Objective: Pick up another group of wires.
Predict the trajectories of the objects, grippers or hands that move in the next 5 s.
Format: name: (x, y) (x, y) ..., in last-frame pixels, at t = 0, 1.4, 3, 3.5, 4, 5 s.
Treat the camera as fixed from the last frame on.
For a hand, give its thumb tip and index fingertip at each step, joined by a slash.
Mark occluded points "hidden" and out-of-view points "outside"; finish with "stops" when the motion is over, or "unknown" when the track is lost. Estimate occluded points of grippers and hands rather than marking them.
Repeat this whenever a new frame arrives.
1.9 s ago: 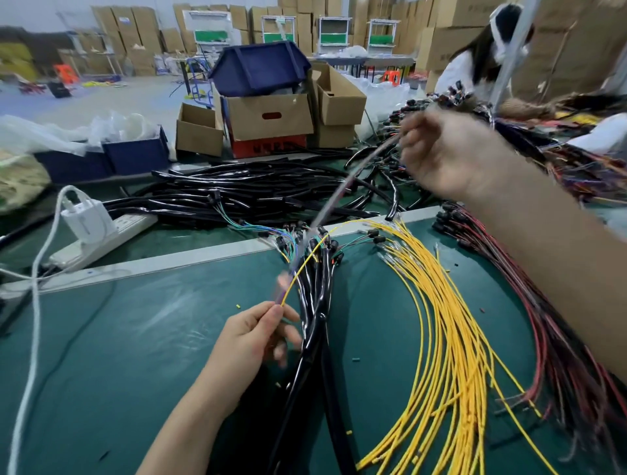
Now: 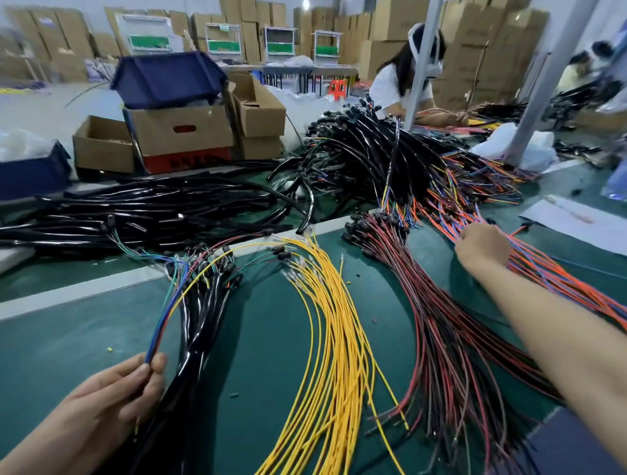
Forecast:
multicolored wire bundle: (174, 299) (170, 305) (169, 306) (175, 306) (161, 313) (165, 315)
red and black wire pair: (201, 257) (194, 263) (192, 260) (199, 257) (184, 263) (181, 267)
orange and blue wire pair: hidden (506, 295) (466, 317) (354, 286) (125, 223) (218, 291)
left hand: (152, 361)/(164, 354) (142, 380)/(168, 366) (150, 373)/(171, 372) (148, 373)/(189, 352) (151, 370)/(162, 376) (151, 366)/(179, 365)
right hand: (471, 238)/(471, 239) (478, 234)/(485, 230) (417, 241)/(422, 231) unknown

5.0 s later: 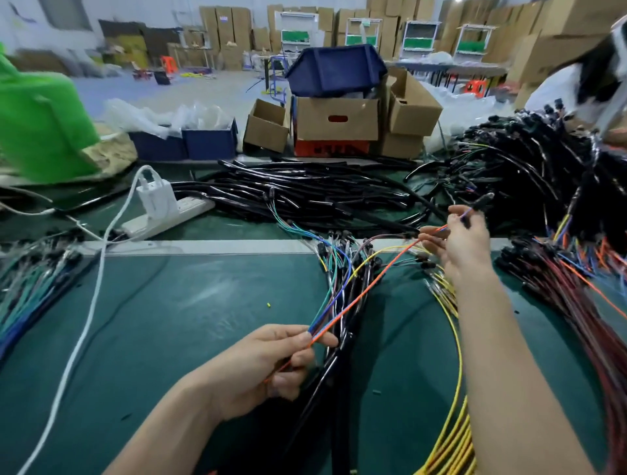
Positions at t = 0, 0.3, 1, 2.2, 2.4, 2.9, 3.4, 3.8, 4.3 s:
multicolored wire bundle: (335, 294) (332, 297) (307, 229) (347, 214) (352, 218) (357, 221) (362, 207) (375, 198) (357, 200)
orange and blue wire pair: (372, 284) (373, 285) (287, 233) (410, 254) (415, 255) (416, 258) (408, 254) (413, 251) (405, 250)
left hand: (318, 336)/(340, 345) (312, 340)/(328, 356) (276, 219)/(275, 237) (307, 203)/(319, 188) (320, 215)/(332, 198) (336, 214)/(345, 196) (280, 190)/(270, 132) (269, 159)/(267, 209) (340, 210)/(340, 195)
right hand: (455, 217)/(450, 211) (408, 241)/(417, 249) (290, 240)/(280, 222) (350, 214)/(333, 205) (365, 217)/(344, 213) (359, 216)/(350, 224) (337, 214)/(330, 190) (352, 194)/(349, 212) (348, 183)/(344, 179)

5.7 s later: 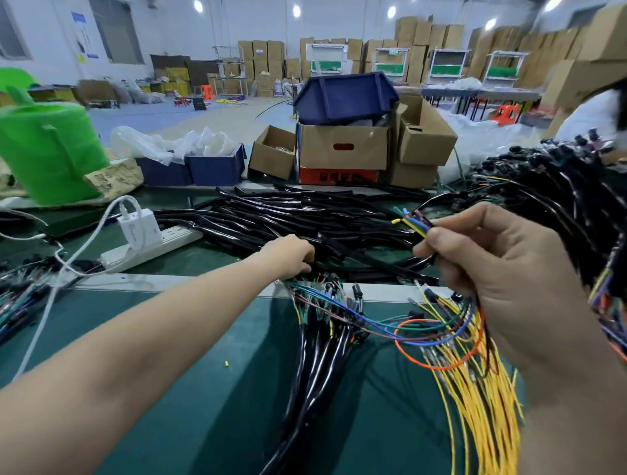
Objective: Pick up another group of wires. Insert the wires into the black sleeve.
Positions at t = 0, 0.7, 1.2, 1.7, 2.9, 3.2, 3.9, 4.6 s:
multicolored wire bundle: (456, 309) (442, 328) (411, 340) (386, 329) (374, 333) (366, 337) (358, 330) (368, 328)
orange and blue wire pair: (456, 353) (440, 367) (412, 385) (385, 374) (378, 371) (369, 373) (358, 364) (369, 362)
black sleeve: (358, 257) (326, 252) (260, 242) (270, 257) (248, 240) (217, 284) (228, 299) (177, 307)
right hand: (424, 233)/(435, 238) (393, 241)/(400, 240) (362, 265)/(364, 257) (337, 268)/(333, 269) (327, 273)/(324, 266) (329, 283)/(321, 266) (308, 283)/(311, 263) (324, 271)/(327, 261)

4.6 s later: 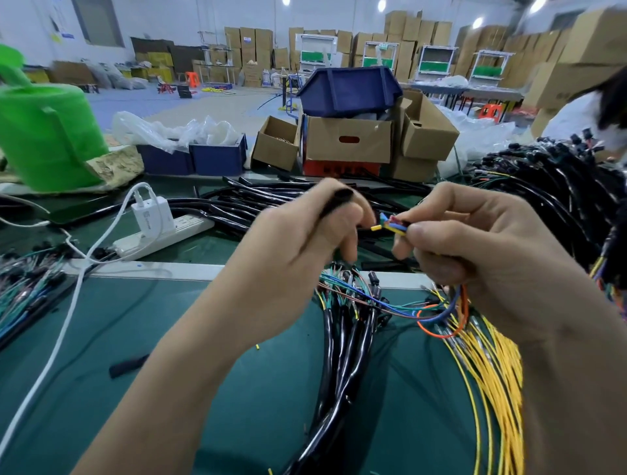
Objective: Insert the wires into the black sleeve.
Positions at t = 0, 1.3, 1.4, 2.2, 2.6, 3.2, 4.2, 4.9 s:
multicolored wire bundle: (446, 299) (437, 303) (437, 302) (440, 309) (424, 324) hidden (371, 278) (379, 255)
orange and blue wire pair: (449, 328) (462, 334) (460, 335) (463, 345) (449, 349) hidden hidden hidden
black sleeve: (255, 284) (353, 266) (356, 269) (375, 280) (383, 289) (316, 290) (218, 363) (206, 371)
left hand: (359, 207)/(374, 223) (388, 264)/(407, 247) (388, 268)/(409, 244) (407, 281)/(417, 278) (402, 287)/(396, 303) (346, 290)/(340, 330) (359, 274)/(360, 304) (365, 242)/(364, 285)
right hand: (396, 250)/(406, 239) (401, 269)/(395, 260) (399, 271)/(393, 261) (399, 271)/(393, 255) (377, 219)/(367, 258) (323, 212)/(326, 269) (355, 228)/(351, 230) (365, 227)/(371, 249)

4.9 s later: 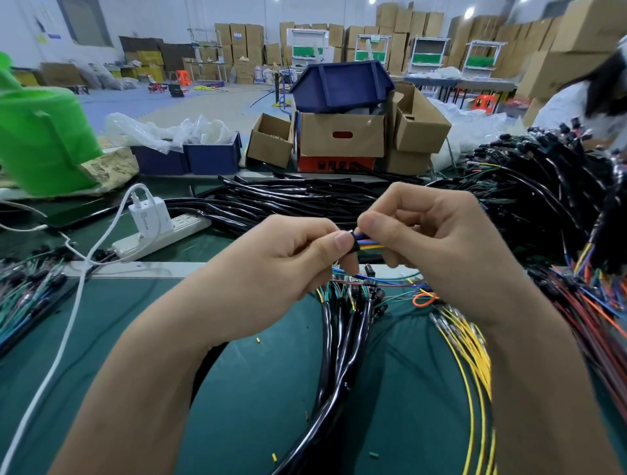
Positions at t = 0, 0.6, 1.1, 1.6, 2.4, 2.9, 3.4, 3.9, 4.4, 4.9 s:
multicolored wire bundle: (370, 245) (388, 280) (351, 298) (360, 256) (355, 248) (325, 293) (314, 375) (365, 382) (348, 396) (305, 372)
black sleeve: (211, 357) (309, 264) (331, 270) (330, 256) (329, 247) (132, 359) outside (179, 459) (249, 472) (305, 372)
left hand: (356, 233)/(357, 274) (368, 242)/(354, 292) (353, 269)/(356, 309) (356, 251)/(337, 292) (336, 265)/(317, 294) (270, 315)/(243, 377) (283, 436)/outside (251, 464)/outside (346, 463)/outside outside/(254, 468)
right hand: (356, 219)/(363, 240) (362, 251)/(372, 257) (327, 203)/(326, 238) (341, 194)/(344, 220) (316, 178)/(322, 191) (324, 244)/(332, 254) (267, 459)/(253, 362) (349, 427)/(375, 406) outside/(350, 404) (409, 330)/(414, 330)

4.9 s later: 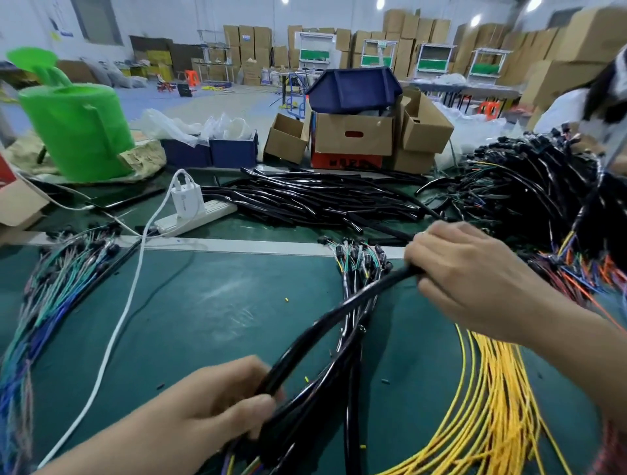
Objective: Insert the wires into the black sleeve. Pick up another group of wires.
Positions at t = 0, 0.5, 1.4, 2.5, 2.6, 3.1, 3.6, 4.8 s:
multicolored wire bundle: (328, 321) (339, 362) (344, 371) stops
black sleeve: (328, 321) (339, 362) (344, 371) stops
blue and green wire group: hidden hidden (44, 363) (23, 293) (87, 262) (336, 300) (307, 317) (377, 293)
left hand: (284, 387)/(296, 374) (266, 431)/(296, 421) (76, 306)/(82, 296) (72, 186)/(93, 200) (142, 198)/(170, 202) (312, 304)/(321, 316) (206, 349)/(185, 370) (351, 320)/(361, 336)
right hand: (416, 269)/(419, 274) (395, 306)/(366, 290) (334, 307)/(332, 295) (324, 312)/(330, 295) (316, 311)/(325, 291) (383, 275)/(377, 268) (412, 265)/(397, 259) (474, 270)/(473, 285)

